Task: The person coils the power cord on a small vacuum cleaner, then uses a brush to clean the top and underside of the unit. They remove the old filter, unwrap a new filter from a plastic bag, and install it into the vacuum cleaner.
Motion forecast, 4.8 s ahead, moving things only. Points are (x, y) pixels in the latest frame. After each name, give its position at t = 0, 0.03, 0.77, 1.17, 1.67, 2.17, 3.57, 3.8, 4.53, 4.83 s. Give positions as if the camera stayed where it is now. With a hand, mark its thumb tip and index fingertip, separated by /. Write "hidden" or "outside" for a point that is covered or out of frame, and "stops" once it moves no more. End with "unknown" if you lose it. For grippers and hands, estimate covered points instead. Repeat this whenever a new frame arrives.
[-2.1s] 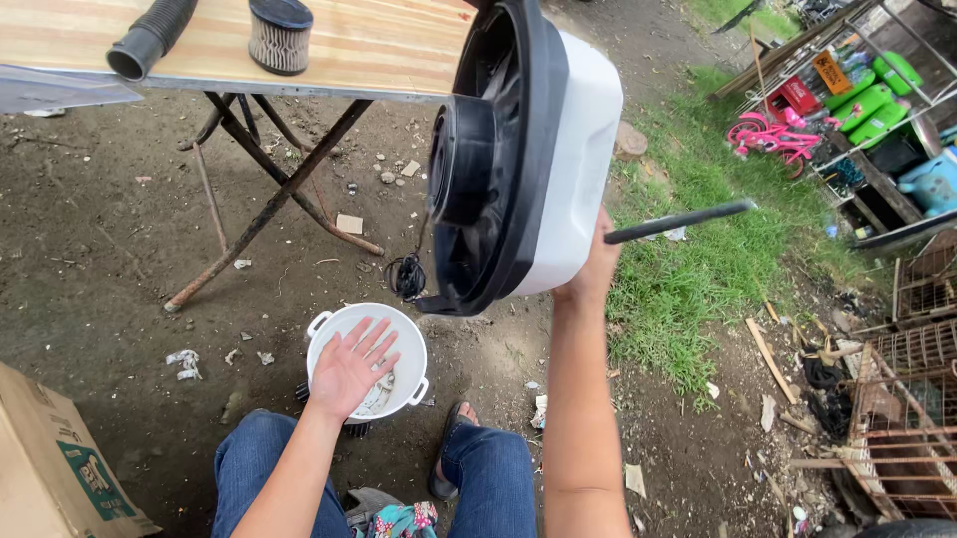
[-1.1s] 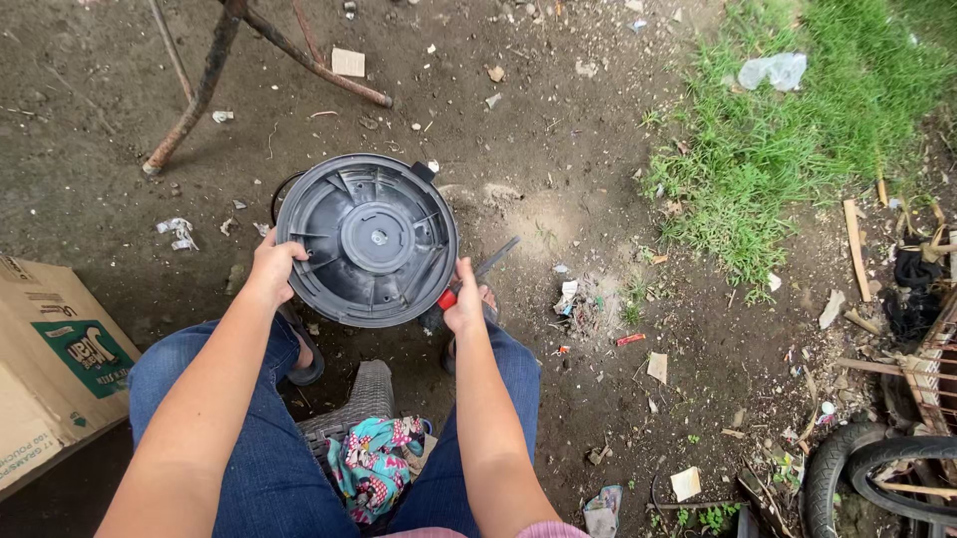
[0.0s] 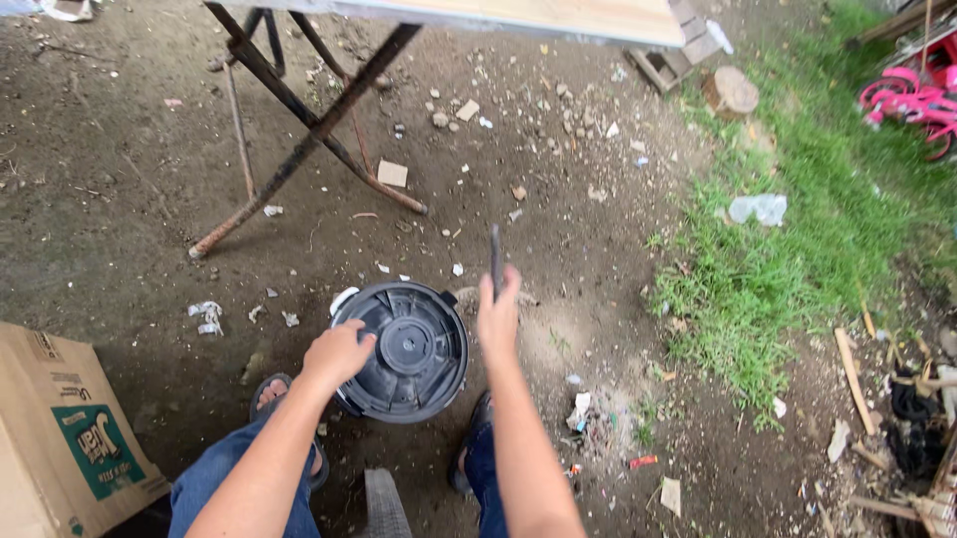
brush with red collar: (496, 272) (498, 236) outside stops
dirty pleated filter with black cap: hidden hidden outside outside (442, 281) (413, 343) (420, 347) (419, 347) (427, 240) (386, 153)
left hand: (376, 338)/(365, 326) (379, 338)/(368, 326) (415, 352)/(406, 339) (427, 343)/(416, 339) (379, 358)/(360, 344) (356, 354)/(348, 354) (378, 356)/(360, 347) (377, 356)/(360, 346) (393, 348)/(373, 341) (402, 338)/(384, 334)
right hand: (487, 275)/(511, 263) (495, 247)/(514, 234) outside outside (445, 296)/(480, 240) (411, 371)/(415, 310) (410, 354)/(451, 316) (415, 363)/(439, 320) (466, 271)/(459, 212) unknown

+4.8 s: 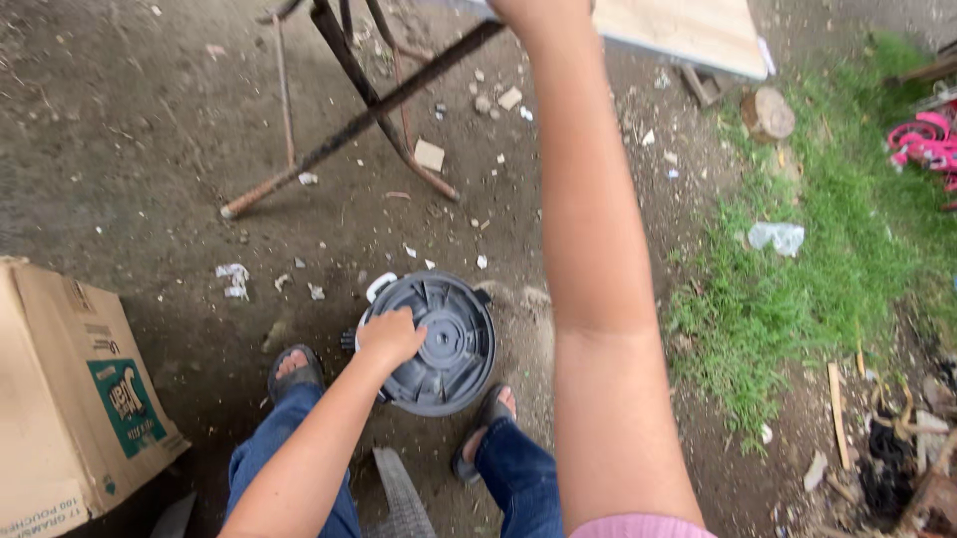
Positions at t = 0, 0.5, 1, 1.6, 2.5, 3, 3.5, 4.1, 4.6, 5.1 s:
black and white vacuum motor head: (434, 342) (437, 376) stops
dirty pleated filter with black cap: (477, 156) outside outside outside outside outside outside hidden hidden hidden
brown cardboard sleeve: outside outside outside (435, 361) (509, 358) (505, 368) (481, 368) (461, 381) (470, 362) (515, 387)
white pleated filter with gray rims: hidden outside outside (366, 334) (437, 334) (437, 342) (424, 334) (455, 370) (477, 396) (510, 428)
clear plastic bag: hidden outside outside (354, 324) (424, 324) (433, 335) (423, 323) (395, 364) (476, 401) (509, 433)
left hand: (429, 326)/(409, 319) (350, 281)/(334, 272) outside (329, 280)/(338, 283) (400, 269)/(405, 270) (440, 321)/(436, 300) (407, 307)/(414, 313) (411, 357)/(428, 347) (418, 322)/(444, 317) (498, 374)/(453, 312)

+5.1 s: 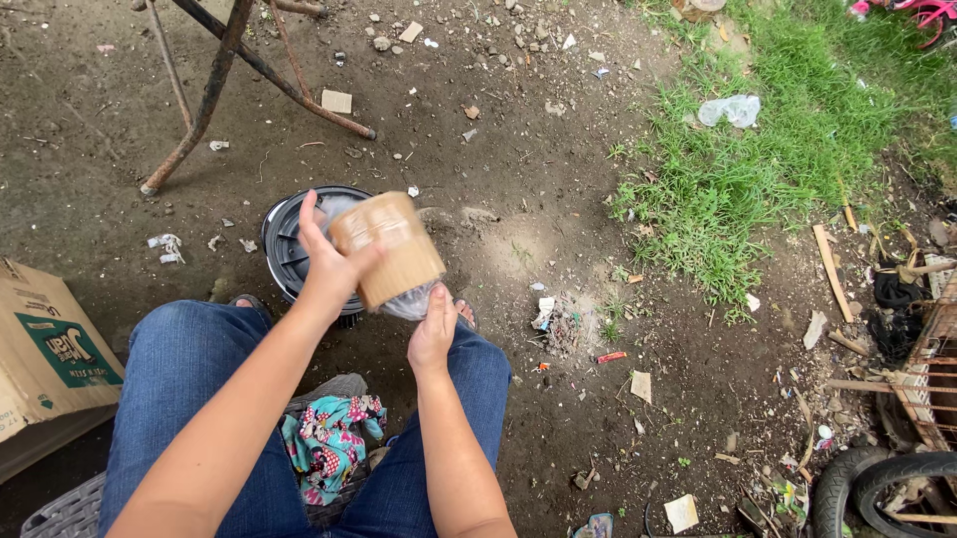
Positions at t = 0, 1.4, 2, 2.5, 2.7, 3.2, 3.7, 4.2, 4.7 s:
brown cardboard sleeve: (386, 248) (277, 343) (133, 359) outside stops
white pleated filter with gray rims: (410, 299) (486, 280) (432, 269) (317, 284) (326, 244) (325, 227) (343, 283) (350, 357) (351, 333)
clear plastic bag: (410, 303) (481, 272) (427, 262) (310, 286) (326, 245) (319, 227) (352, 285) (353, 342) (356, 313)
left hand: (386, 251)/(329, 204) (296, 363)/(311, 313) unknown
right hand: (437, 293)/(418, 281) (545, 318)/(525, 286) (483, 280)/(465, 255) (423, 266)/(398, 289) (365, 282)/(373, 262) (444, 241)/(436, 234) (392, 286)/(397, 280) (404, 291)/(406, 277) (431, 281)/(450, 253)

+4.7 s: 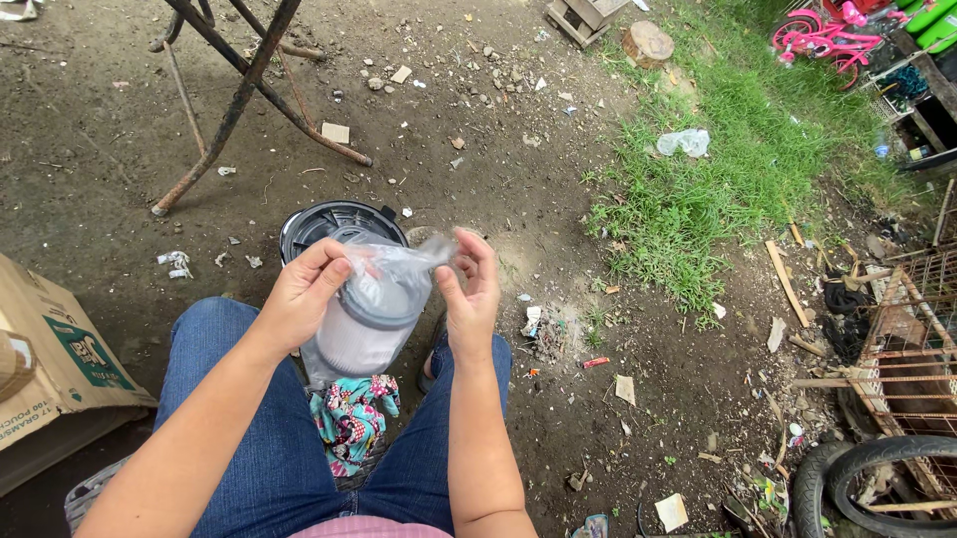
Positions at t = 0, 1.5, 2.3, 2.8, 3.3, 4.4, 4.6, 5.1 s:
clear plastic bag: (374, 299) (371, 325) (383, 304) (377, 295) (373, 302) (373, 315) (368, 322) (382, 322)
left hand: (350, 265)/(362, 272) (362, 335)/(361, 323) (394, 308)/(366, 306) (377, 302)/(371, 307) (368, 310)/(364, 313) (360, 316)/(342, 319) (355, 307)/(343, 307) (382, 331)/(381, 315)
right hand: (439, 270)/(454, 246) (400, 324)/(404, 316) (390, 292)/(382, 293) (398, 289)/(395, 290) (383, 296)/(393, 306) (401, 292)/(408, 296) (388, 299)/(400, 308) (392, 293)/(400, 290)

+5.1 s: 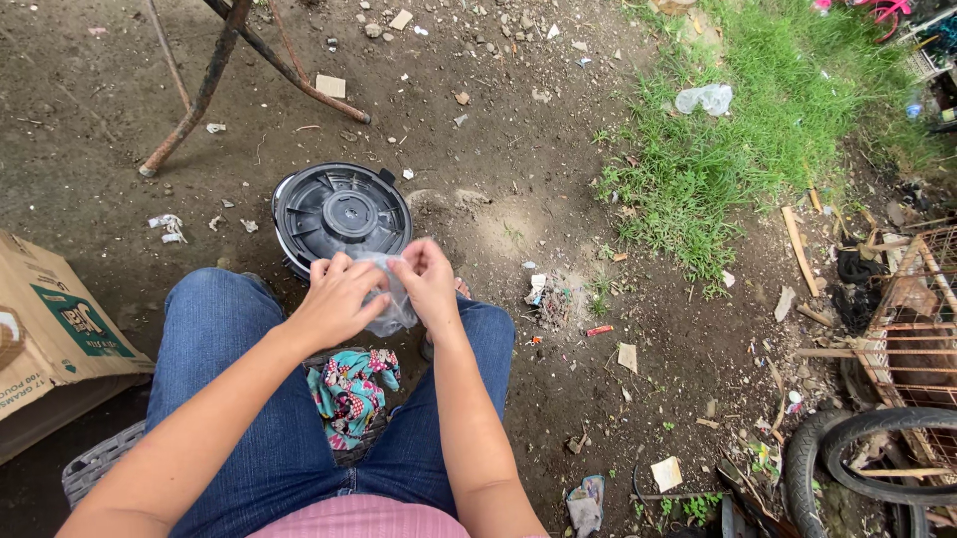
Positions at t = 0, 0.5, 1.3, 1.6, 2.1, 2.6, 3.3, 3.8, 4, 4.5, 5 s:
white pleated filter with gray rims: (383, 296) (350, 314) (396, 310) (379, 267) (398, 260) (340, 214) (343, 207) (338, 215) (348, 220) (345, 231) (339, 227)
clear plastic bag: (383, 291) (351, 307) (392, 300) (379, 255) (400, 250) (357, 209) (327, 201) (336, 212) (331, 214) (338, 228) (333, 222)
left hand: (383, 301)/(382, 284) (360, 313)/(357, 301) (354, 330)/(351, 307) (351, 289)/(361, 273) (317, 273)/(301, 191) (213, 200)/(247, 149) (244, 171)/(265, 164) (262, 164)/(293, 139) (249, 149)/(277, 143) (284, 174)/(293, 157) (258, 172)/(252, 160)
right hand: (392, 261)/(400, 258) (388, 310)/(373, 284) (426, 283)/(429, 282) (404, 297)/(400, 267) (453, 222)/(442, 226) (455, 233)/(425, 213) (385, 243)/(383, 230) (393, 256)/(391, 219) (393, 266)/(385, 241) (378, 279)/(388, 255) (378, 282)/(378, 262)

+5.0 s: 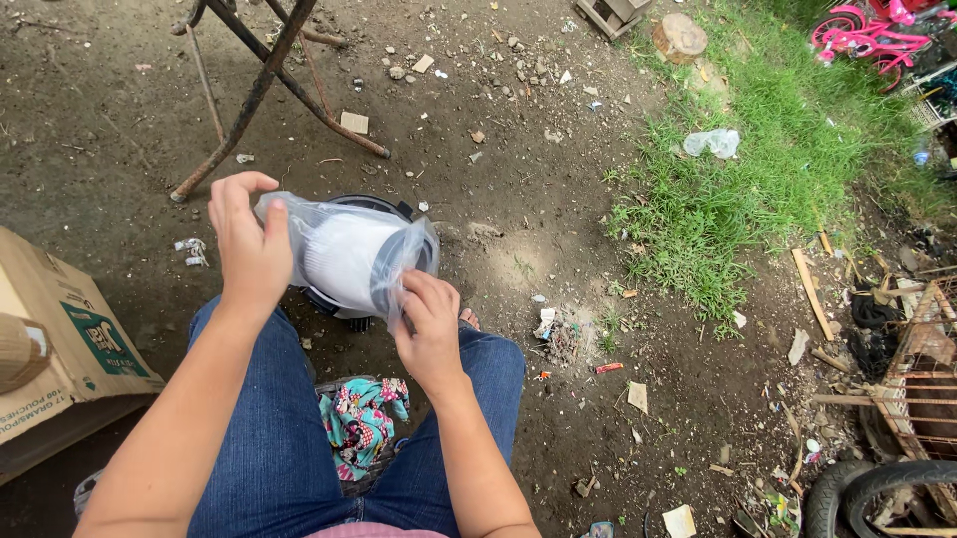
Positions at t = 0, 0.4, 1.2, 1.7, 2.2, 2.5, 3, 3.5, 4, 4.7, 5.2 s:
white pleated filter with gray rims: (359, 259) (374, 267) (361, 282) (331, 325) (416, 273) (493, 257) (412, 263) (358, 291) (394, 242) (376, 256) (376, 253)
clear plastic bag: (353, 254) (363, 255) (338, 254) (295, 329) (333, 319) (203, 210) (387, 250) (387, 223) (209, 210) (243, 225) (253, 233)
left hand: (287, 206)/(282, 194) (367, 264)/(343, 256) (369, 267)/(352, 248) (366, 288)/(354, 282) (323, 295)/(335, 286) (216, 234)/(176, 210) (358, 247)/(382, 242) (309, 271)/(357, 259) (252, 255)/(208, 234) (271, 268)/(243, 247) (271, 267)/(251, 251)
right hand: (393, 313)/(394, 294) (380, 311)/(377, 291) (379, 330)/(364, 314) (359, 353)/(342, 344) (442, 306)/(449, 288) (522, 295)/(510, 273) (439, 295)/(443, 271) (365, 354)/(374, 286) (403, 268)/(408, 210) (395, 279)/(361, 234) (377, 273)/(372, 223)

